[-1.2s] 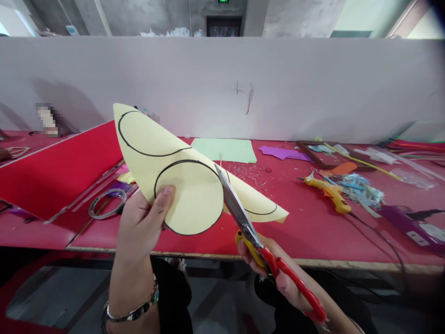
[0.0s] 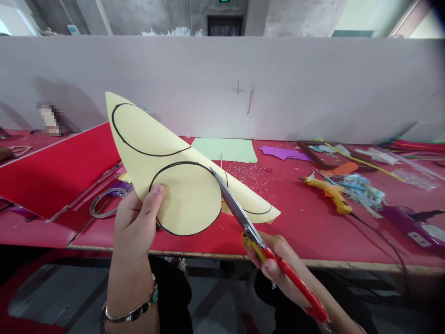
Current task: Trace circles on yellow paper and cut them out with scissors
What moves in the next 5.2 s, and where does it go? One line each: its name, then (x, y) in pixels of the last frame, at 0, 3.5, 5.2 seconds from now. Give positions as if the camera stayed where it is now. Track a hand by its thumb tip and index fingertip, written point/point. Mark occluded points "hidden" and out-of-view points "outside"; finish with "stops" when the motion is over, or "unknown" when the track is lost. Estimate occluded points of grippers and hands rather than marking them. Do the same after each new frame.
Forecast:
yellow paper sheet with traced circles: (184, 172) (248, 118) (248, 145)
scissors with red and yellow handles: (257, 241) (277, 225) (262, 212)
left hand: (157, 188)/(157, 180) (202, 127)/(203, 124) (221, 172)/(221, 183)
right hand: (267, 262)/(263, 265) (298, 239)/(264, 252) (271, 235)/(251, 225)

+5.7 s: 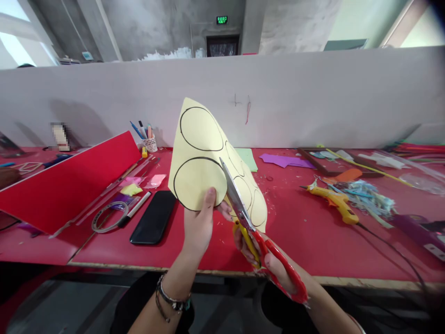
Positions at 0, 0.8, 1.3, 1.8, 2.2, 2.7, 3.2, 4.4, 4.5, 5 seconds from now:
yellow paper sheet with traced circles: (214, 160) (209, 158) (209, 159) (211, 158) (210, 158) (212, 157) (214, 153) (229, 165) (229, 165) (234, 171)
left hand: (214, 188)/(221, 197) (210, 189)/(220, 194) (215, 193)/(224, 199) (215, 194)/(221, 198) (215, 194)/(223, 198) (214, 193)/(220, 196) (207, 191)/(214, 198) (205, 191)/(210, 210) (203, 191)/(209, 204) (196, 190)/(201, 201)
right hand: (265, 258)/(237, 243) (259, 261)/(245, 257) (262, 254)/(238, 256) (261, 254)/(239, 258) (260, 251)/(246, 262) (261, 253)/(247, 263) (256, 253)/(247, 263) (254, 250)/(247, 261) stops

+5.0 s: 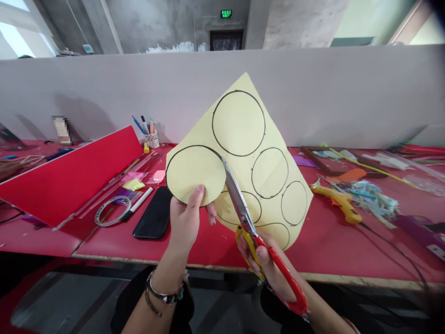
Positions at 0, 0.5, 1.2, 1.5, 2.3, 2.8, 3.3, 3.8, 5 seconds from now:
yellow paper sheet with traced circles: (241, 167) (246, 175) (261, 179) (259, 179) (256, 188) (252, 191) (256, 194) (256, 196) (262, 205)
left hand: (202, 185)/(207, 196) (188, 179)/(196, 198) (209, 186)/(209, 219) (208, 186)/(207, 218) (194, 183)/(196, 213) (198, 180)/(202, 191) (203, 183)/(205, 201) (203, 183)/(204, 202) (207, 186)/(212, 202)
right hand: (258, 246)/(252, 258) (252, 247)/(243, 256) (259, 246)/(245, 250) (257, 242)/(246, 251) stops

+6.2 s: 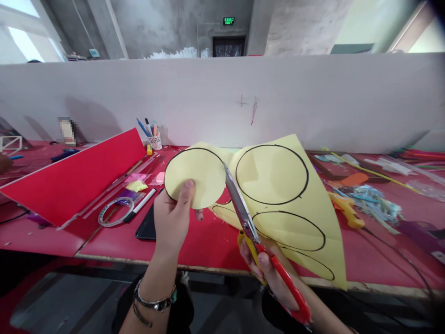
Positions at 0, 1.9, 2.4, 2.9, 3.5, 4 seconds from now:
left hand: (191, 179)/(196, 192) (176, 178)/(179, 188) (219, 203)/(229, 200) (209, 188)/(211, 191) (200, 182)/(200, 187) (204, 185)/(204, 200)

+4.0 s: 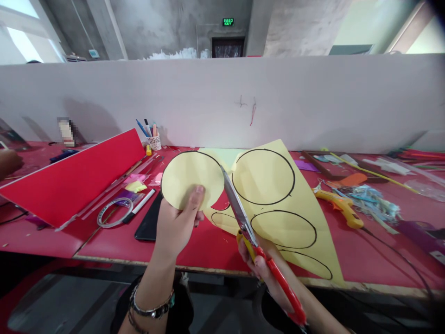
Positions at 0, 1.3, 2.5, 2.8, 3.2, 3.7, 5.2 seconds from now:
left hand: (202, 185)/(203, 201) (200, 189)/(202, 206) (195, 186)/(197, 209) (195, 187)/(197, 208) (205, 191)/(206, 212) (199, 188)/(201, 207) (186, 181)/(191, 200)

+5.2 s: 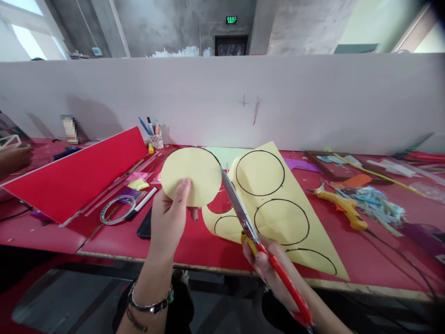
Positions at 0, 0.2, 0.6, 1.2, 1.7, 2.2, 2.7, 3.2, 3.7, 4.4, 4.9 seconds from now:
left hand: (188, 179)/(194, 198) (191, 180)/(194, 204) (200, 183)/(202, 201) (199, 183)/(200, 207) (200, 186)/(198, 209) (196, 181)/(199, 196) (208, 189)/(206, 191) (205, 190)/(204, 197) (200, 186)/(198, 193) (203, 188)/(201, 199) (202, 188)/(200, 200)
right hand: (260, 251)/(253, 262) (255, 254)/(251, 261) (259, 258)/(247, 257) (261, 249)/(253, 260) (258, 251)/(253, 259) (259, 250)/(251, 259) (257, 259)/(252, 258) (260, 250)/(252, 259) (255, 261)/(248, 257) (260, 266)/(250, 260) (259, 266)/(249, 259)

